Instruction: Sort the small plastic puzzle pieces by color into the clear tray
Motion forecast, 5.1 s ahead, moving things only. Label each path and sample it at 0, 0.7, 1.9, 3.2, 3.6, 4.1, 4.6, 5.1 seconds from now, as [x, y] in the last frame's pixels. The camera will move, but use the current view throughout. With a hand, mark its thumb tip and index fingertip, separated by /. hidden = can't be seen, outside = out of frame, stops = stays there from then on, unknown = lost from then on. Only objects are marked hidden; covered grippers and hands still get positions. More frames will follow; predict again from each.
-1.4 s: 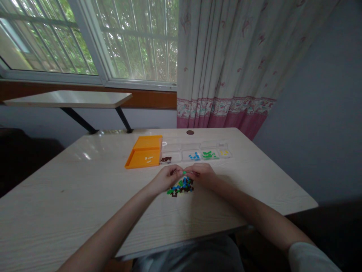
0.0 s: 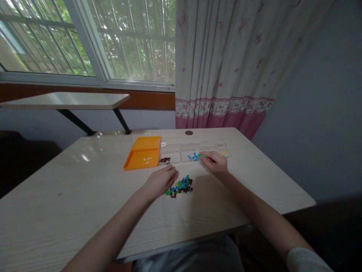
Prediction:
small green puzzle piece: [200, 156] [206, 151] hidden hidden hidden hidden hidden hidden
small green puzzle piece: hidden hidden [184, 172] [195, 160] [196, 160] [199, 158] [202, 154] [208, 152]
left hand: [176, 177]/[175, 179] [175, 176]/[173, 178] [184, 174]/[182, 174] [177, 178]/[189, 174] [174, 177]/[183, 174] [174, 178]/[179, 180] [174, 179]/[180, 176] [175, 178]/[178, 177]
right hand: [201, 158]/[199, 155] [209, 152]/[207, 149] [186, 175]/[185, 173] [197, 162]/[195, 161] [197, 162]/[195, 162] [200, 161]/[197, 160] [205, 155]/[203, 154] [209, 151]/[208, 151]

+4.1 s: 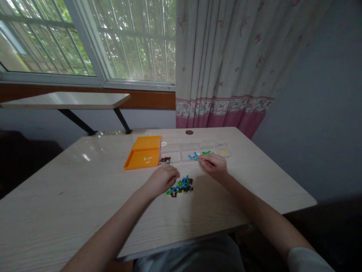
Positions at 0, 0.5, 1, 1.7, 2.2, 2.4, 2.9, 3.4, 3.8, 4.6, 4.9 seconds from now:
small green puzzle piece: [199, 157] [202, 153] [208, 152] hidden hidden hidden hidden hidden hidden hidden hidden
small green puzzle piece: hidden [177, 177] [177, 177] [184, 174] [185, 175] [185, 175] [202, 154] [203, 154] [204, 152] hidden hidden
left hand: [175, 178]/[179, 179] [174, 179]/[181, 176] [176, 178]/[178, 177] [182, 176]/[183, 175] [183, 178]/[183, 175] [183, 178]/[182, 175] [177, 177]/[178, 177] stops
right hand: [200, 160]/[197, 159] [205, 155]/[203, 153] [210, 151]/[209, 150] [186, 179]/[185, 174] [186, 178]/[185, 175] [187, 177]/[186, 174] [202, 158]/[201, 154] [204, 157]/[202, 153] [206, 154]/[203, 151] [200, 164]/[197, 163] [190, 177]/[186, 175]

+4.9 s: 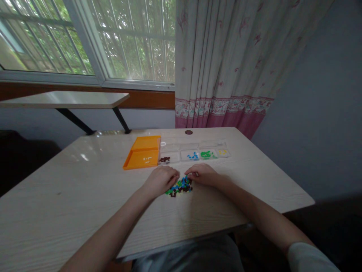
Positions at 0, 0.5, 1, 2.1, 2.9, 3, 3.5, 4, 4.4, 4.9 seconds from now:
small green puzzle piece: hidden hidden [184, 172] [184, 173] [200, 155] [200, 155] [200, 156] [200, 154] [206, 152] hidden
left hand: [177, 177]/[177, 178] [179, 177]/[179, 179] [181, 177]/[182, 174] [183, 176]/[182, 175] [178, 178]/[186, 177] [178, 178]/[185, 176] [178, 179]/[184, 177] [177, 178]/[179, 178] [177, 178]/[178, 178] [179, 175]/[181, 175]
right hand: [189, 177]/[186, 175] [188, 178]/[186, 176] [185, 173]/[185, 173] [186, 174]/[185, 172] [201, 159]/[199, 158] [201, 159]/[199, 158] [202, 160]/[198, 159] [204, 155]/[202, 155] [209, 152]/[207, 151] [188, 176]/[186, 172]

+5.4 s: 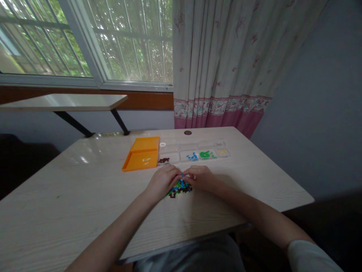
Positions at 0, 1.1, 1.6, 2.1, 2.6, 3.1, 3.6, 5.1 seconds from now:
small blue puzzle piece: [182, 175] [198, 157] [197, 156] [197, 157] hidden hidden hidden hidden
small blue puzzle piece: hidden hidden hidden hidden hidden [182, 174] [190, 163] [197, 157]
right hand: [184, 179]/[184, 176] [199, 161]/[197, 158] [199, 161]/[197, 158] [198, 158]/[197, 157] [194, 161]/[193, 159] [183, 179]/[182, 175] [191, 167]/[190, 164] [198, 161]/[196, 158]

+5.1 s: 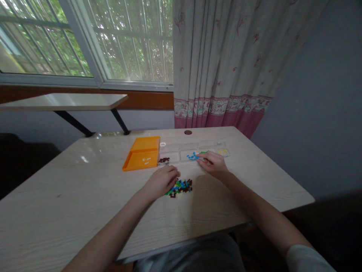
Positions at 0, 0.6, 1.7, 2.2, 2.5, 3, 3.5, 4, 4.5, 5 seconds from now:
small brown puzzle piece: hidden hidden hidden [183, 173] [174, 163] [171, 161] [166, 157] hidden hidden hidden
left hand: [177, 178]/[180, 178] [177, 178]/[178, 180] [180, 177]/[181, 177] [181, 174]/[181, 174] [173, 166]/[173, 166] [168, 166]/[170, 162] [164, 161]/[164, 159] [161, 160]/[161, 160] [183, 174]/[183, 174] [182, 174]/[183, 174]
right hand: [199, 161]/[197, 157] [198, 157]/[197, 155] [185, 177]/[184, 176] [186, 175]/[185, 174] [191, 175]/[190, 175] [192, 180]/[189, 180] [192, 179]/[189, 179] [192, 176]/[190, 177] [188, 172]/[187, 171] [187, 173]/[186, 171]

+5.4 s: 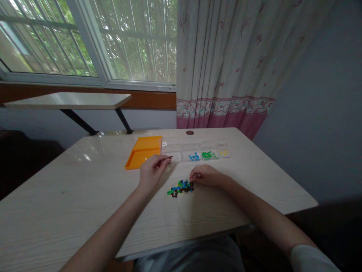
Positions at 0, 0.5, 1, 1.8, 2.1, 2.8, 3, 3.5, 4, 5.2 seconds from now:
small brown puzzle piece: hidden hidden hidden [191, 172] [188, 171] [186, 171] [186, 171] [173, 159] [174, 160] [164, 159]
left hand: [169, 161]/[169, 160] [167, 161]/[168, 158] [167, 161]/[167, 159] [170, 163]/[170, 162] [184, 175]/[184, 173] [184, 174]/[185, 174] [182, 174]/[183, 173] [171, 164]/[172, 162] [170, 165]/[172, 162] [162, 158]/[161, 160]
right hand: [192, 181]/[191, 180] [192, 182]/[192, 180] [193, 183]/[192, 181] [193, 171]/[192, 173] [190, 171]/[190, 173] [188, 172]/[187, 172] [188, 173]/[187, 172] [191, 180]/[183, 181] [192, 177]/[187, 177] [191, 176]/[191, 176]

